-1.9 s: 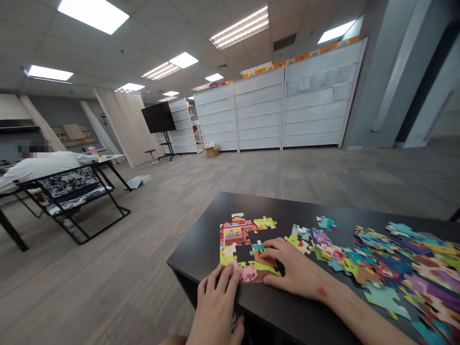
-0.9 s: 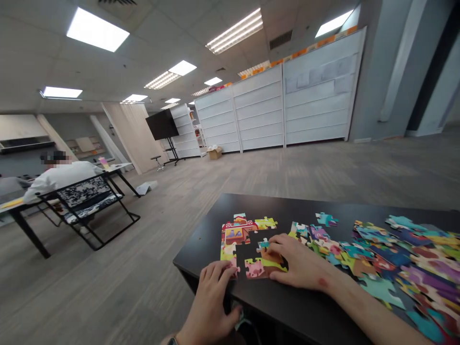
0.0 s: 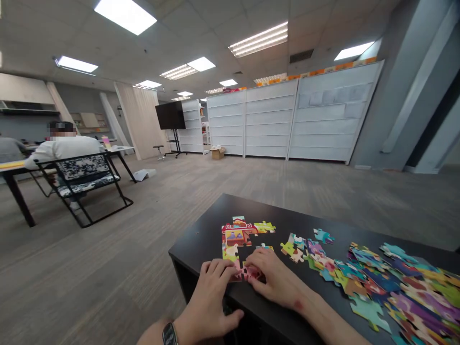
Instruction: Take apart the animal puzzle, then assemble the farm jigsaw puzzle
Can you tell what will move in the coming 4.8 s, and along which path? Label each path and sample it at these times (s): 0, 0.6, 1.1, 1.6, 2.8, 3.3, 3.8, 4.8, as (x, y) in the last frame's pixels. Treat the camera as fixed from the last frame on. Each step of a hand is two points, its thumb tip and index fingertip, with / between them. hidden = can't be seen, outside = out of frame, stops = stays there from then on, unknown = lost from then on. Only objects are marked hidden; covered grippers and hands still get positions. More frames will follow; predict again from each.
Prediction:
pink pig puzzle section: (251, 271) (248, 271) (272, 284) stops
green and brown chick puzzle piece: hidden hidden hidden hidden (352, 292) (352, 292) (352, 292) (323, 275)
left hand: (238, 319)/(242, 280) (235, 315)/(246, 283) (249, 322)/(258, 303) (256, 276)/(254, 263) (253, 205)/(248, 202) (253, 203)/(246, 205) (257, 199)/(253, 201) (274, 226)/(275, 220)
right hand: (251, 276)/(247, 274) (250, 279)/(246, 286) (308, 242)/(293, 238) outside (458, 258)/(430, 249) (373, 221)/(382, 240) (371, 301)/(346, 262) (331, 290)/(313, 261)

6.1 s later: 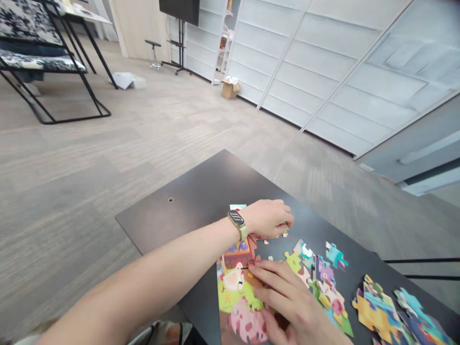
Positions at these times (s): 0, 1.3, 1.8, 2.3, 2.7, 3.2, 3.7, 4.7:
left hand: (287, 226)/(286, 231) (288, 230)/(289, 236) (287, 229)/(288, 235) (288, 231)/(289, 235) (287, 230)/(289, 236) (285, 225)/(287, 229) (287, 229)/(288, 232) (297, 274)/(306, 265)
right hand: (271, 309)/(248, 294) (279, 308)/(255, 294) (281, 308)/(256, 292) (272, 282)/(266, 270) (262, 287)/(262, 274) (309, 273)/(294, 257) (358, 312)/(344, 292) (418, 339)/(393, 316)

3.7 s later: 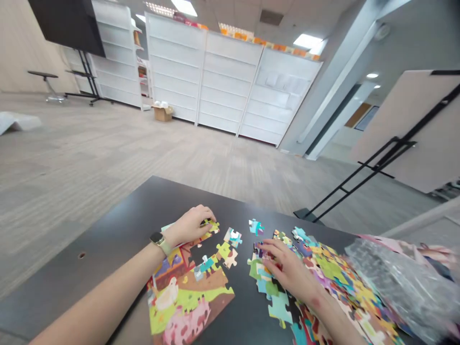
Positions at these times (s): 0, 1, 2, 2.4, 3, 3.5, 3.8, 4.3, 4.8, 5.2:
lime green puzzle piece: hidden hidden hidden hidden hidden (356, 316) (394, 325) (398, 331) (395, 325) hidden
left hand: (212, 224)/(215, 226) (227, 256)/(234, 245) (232, 257)/(234, 246) (230, 257)/(233, 245) (228, 256)/(234, 243) (230, 256)/(235, 244) (232, 257)/(236, 244) (234, 268)/(240, 249) (249, 275)/(253, 263) (324, 301)/(330, 286)
right hand: (265, 258)/(257, 249) (292, 254)/(281, 248) (351, 306)/(343, 289) (315, 336)/(305, 301) (352, 329)/(338, 302) (354, 321)/(348, 301) (423, 342)/(409, 325) (401, 341)/(386, 316) (406, 344)/(417, 327) (387, 335)/(372, 315)

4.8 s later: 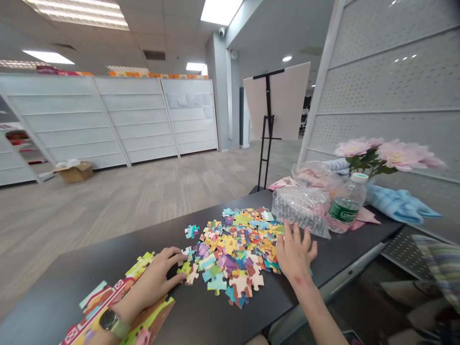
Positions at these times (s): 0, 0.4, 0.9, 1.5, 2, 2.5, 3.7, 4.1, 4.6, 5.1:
farmer face puzzle piece: hidden hidden hidden hidden (249, 230) (240, 219) (143, 288) (140, 288) (139, 293) (138, 289)
yellow-orange puzzle piece: hidden (235, 242) (235, 242) (226, 232) (212, 228) (111, 263) hidden hidden hidden hidden
left hand: (185, 273)/(189, 261) (236, 248)/(238, 235) (243, 248)/(243, 229) (226, 233)/(231, 234) (218, 226)/(226, 221) (129, 251)/(139, 250) (127, 248)/(135, 246) (130, 249)/(138, 248) stops
right hand: (284, 237)/(287, 223) (273, 240)/(268, 234) (262, 246)/(258, 237) (268, 239)/(264, 233) (246, 230)/(248, 230) (234, 225)/(234, 216) (141, 299)/(133, 281) (141, 292)/(133, 279) (142, 288)/(131, 288) (144, 288)/(130, 294)

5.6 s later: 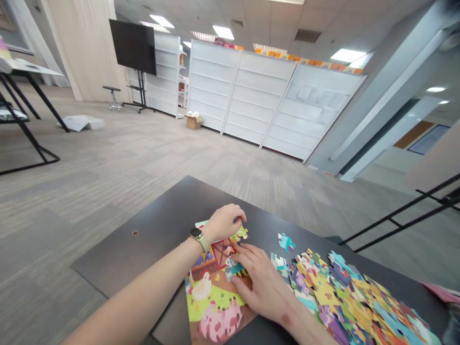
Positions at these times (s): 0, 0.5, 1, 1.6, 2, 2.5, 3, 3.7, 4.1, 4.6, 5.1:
red barn puzzle section: (205, 261) (205, 261) (195, 259) (211, 253) (227, 257) (242, 269) (232, 263) (231, 255) stops
farmer face puzzle piece: (229, 253) (271, 291) stops
large yellow puzzle piece: hidden hidden hidden hidden (356, 318) (356, 318) (356, 318) (356, 318) (378, 315) outside outside
left hand: (239, 221)/(245, 225) (239, 234)/(240, 235) (241, 290)/(239, 259) (243, 285)/(246, 274) (255, 306)/(265, 287) (285, 324)/(290, 303) (275, 298)/(275, 298) (271, 291)/(273, 286) unknown
right hand: (237, 279)/(229, 260) (307, 344)/(303, 303) outside/(324, 336) outside outside outside (346, 330)/(327, 318) (358, 293)/(353, 290) (354, 322)/(344, 290) (347, 291)/(333, 272) (356, 278)/(340, 273)

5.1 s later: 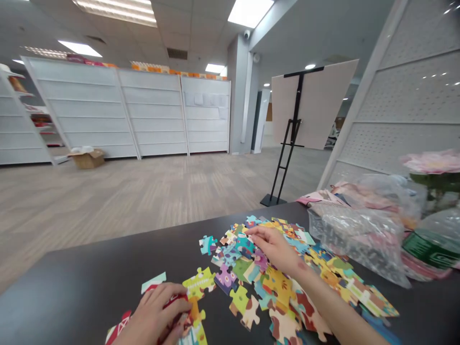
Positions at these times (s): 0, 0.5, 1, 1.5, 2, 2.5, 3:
teal puzzle piece: (244, 244) (248, 255) (252, 277) (247, 238) (207, 302) (209, 306) (207, 309)
left hand: (187, 321)/(193, 315) (185, 322)/(193, 314) (186, 320)/(192, 315) (185, 319)/(193, 315) (181, 321)/(190, 316) (177, 325)/(205, 305) (176, 327)/(205, 308)
right hand: (251, 235)/(244, 238) (255, 265)/(248, 261) (251, 264)/(249, 268) (251, 239)/(255, 236) (213, 318)/(215, 311) (221, 312)/(217, 313) (219, 314)/(210, 320)

